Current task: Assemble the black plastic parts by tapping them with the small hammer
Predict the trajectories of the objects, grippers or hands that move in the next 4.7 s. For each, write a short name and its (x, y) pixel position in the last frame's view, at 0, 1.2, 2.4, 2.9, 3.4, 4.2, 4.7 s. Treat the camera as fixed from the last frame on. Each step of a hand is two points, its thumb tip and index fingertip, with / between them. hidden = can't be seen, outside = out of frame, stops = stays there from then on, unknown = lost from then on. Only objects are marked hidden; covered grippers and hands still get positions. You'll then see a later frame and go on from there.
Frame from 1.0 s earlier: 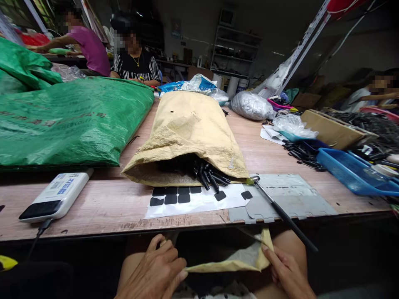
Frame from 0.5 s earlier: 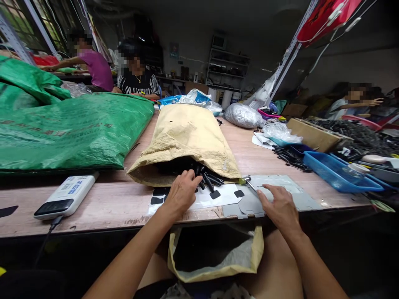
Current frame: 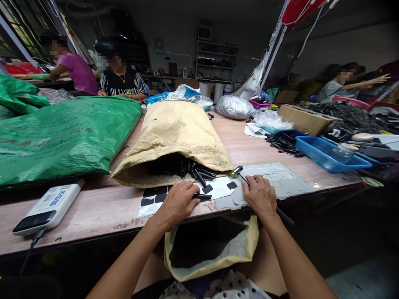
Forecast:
small hammer with black grip: (257, 194) (221, 213) (263, 194) (262, 195) (263, 195) (262, 191) (262, 191)
slim black plastic part: hidden hidden hidden hidden (201, 180) (205, 191) (205, 192)
left hand: (197, 198)/(198, 196) (195, 200)/(196, 199) (194, 201)/(193, 194) (212, 252)/(212, 243) (198, 181)/(203, 177) (201, 192)/(204, 189) (200, 192)/(205, 191)
right hand: (245, 182)/(247, 179) (214, 210)/(204, 191) (251, 182)/(250, 176) (250, 182)/(249, 175) (250, 182)/(249, 175) (205, 194)/(207, 191) (205, 195)/(208, 196)

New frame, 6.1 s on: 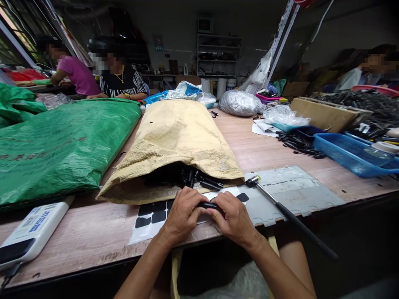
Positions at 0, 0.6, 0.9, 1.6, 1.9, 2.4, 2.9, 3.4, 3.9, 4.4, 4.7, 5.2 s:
left hand: (203, 207)/(209, 205) (207, 209)/(209, 205) (207, 209)/(210, 204) (209, 212)/(209, 205) (207, 211)/(208, 207) (210, 214)/(210, 210) (210, 216)/(211, 214) (209, 213)/(208, 211) (209, 216)/(208, 213) (207, 218)/(208, 213) stops
right hand: (209, 209)/(212, 211) (206, 212)/(212, 209) (206, 211)/(213, 210) (210, 210)/(214, 210) (209, 210)/(214, 210) (210, 210)/(216, 216) (211, 212)/(215, 219) (208, 216)/(216, 215) (208, 216)/(213, 214) stops

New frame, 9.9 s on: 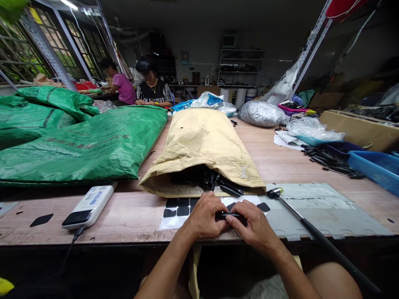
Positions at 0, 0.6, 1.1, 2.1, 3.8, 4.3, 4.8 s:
yellow woven sack with rolled rim: (241, 278) (241, 278) (241, 278) (240, 282) (239, 292) (238, 286) (232, 287)
left hand: (229, 222)/(228, 218) (229, 223)/(228, 218) (229, 224)/(228, 218) (186, 280)/(200, 278) (189, 256)/(184, 266) (188, 263)/(187, 257) (186, 265)/(182, 260)
right hand: (229, 216)/(233, 220) (229, 216)/(233, 219) (230, 218)/(235, 222) (246, 263)/(240, 258) (183, 252)/(182, 241) unknown

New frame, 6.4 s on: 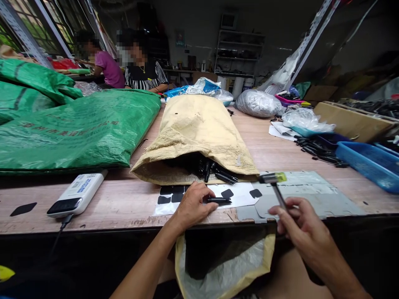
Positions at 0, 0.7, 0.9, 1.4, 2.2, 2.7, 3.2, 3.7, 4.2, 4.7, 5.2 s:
small hammer with black grip: (288, 218) (248, 229) (254, 226) (293, 212) (293, 214) (293, 214) (294, 213) (293, 216) (251, 227) (253, 227) (285, 218)
slim black plastic part: (217, 200) (216, 200) (217, 201) (217, 202) (237, 258) hidden hidden hidden hidden hidden hidden
slim black plastic part: hidden hidden hidden hidden hidden hidden (224, 179) (215, 197) (212, 199) (215, 198) (215, 201)
left hand: (215, 204)/(215, 200) (213, 206)/(214, 201) (213, 206)/(215, 200) (212, 207)/(214, 199) (232, 264)/(232, 258) (237, 241)/(236, 237) (221, 184)/(223, 180) (214, 201)/(214, 197) (213, 203)/(216, 198) stops
right hand: (279, 209)/(280, 202) (241, 221)/(230, 201) (246, 221)/(238, 198) (282, 202)/(278, 192) (283, 203)/(279, 192) (282, 204)/(280, 192) (283, 203)/(278, 192) (277, 199)/(278, 196) (237, 213)/(229, 197) (239, 214)/(232, 196) (268, 201)/(266, 191)

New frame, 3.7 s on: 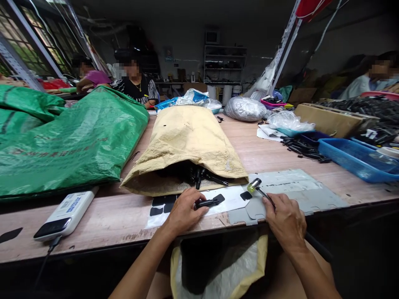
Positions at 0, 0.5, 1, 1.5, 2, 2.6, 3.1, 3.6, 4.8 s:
small hammer with black grip: (281, 214) (239, 230) (241, 230) (271, 217) (287, 209) stops
slim black plastic part: (206, 203) (204, 206) (207, 205) (207, 207) (209, 212) hidden hidden hidden hidden
left hand: (205, 208)/(206, 204) (205, 210)/(207, 205) (205, 210)/(208, 205) (203, 211)/(205, 204) (210, 219)/(209, 214) (221, 273)/(218, 267) (174, 162)/(173, 158) (178, 172)/(171, 168) (183, 192)/(183, 186)
right hand: (266, 199)/(267, 196) (227, 217)/(218, 202) (228, 218)/(220, 200) (255, 202)/(253, 192) (269, 192)/(269, 188) stops

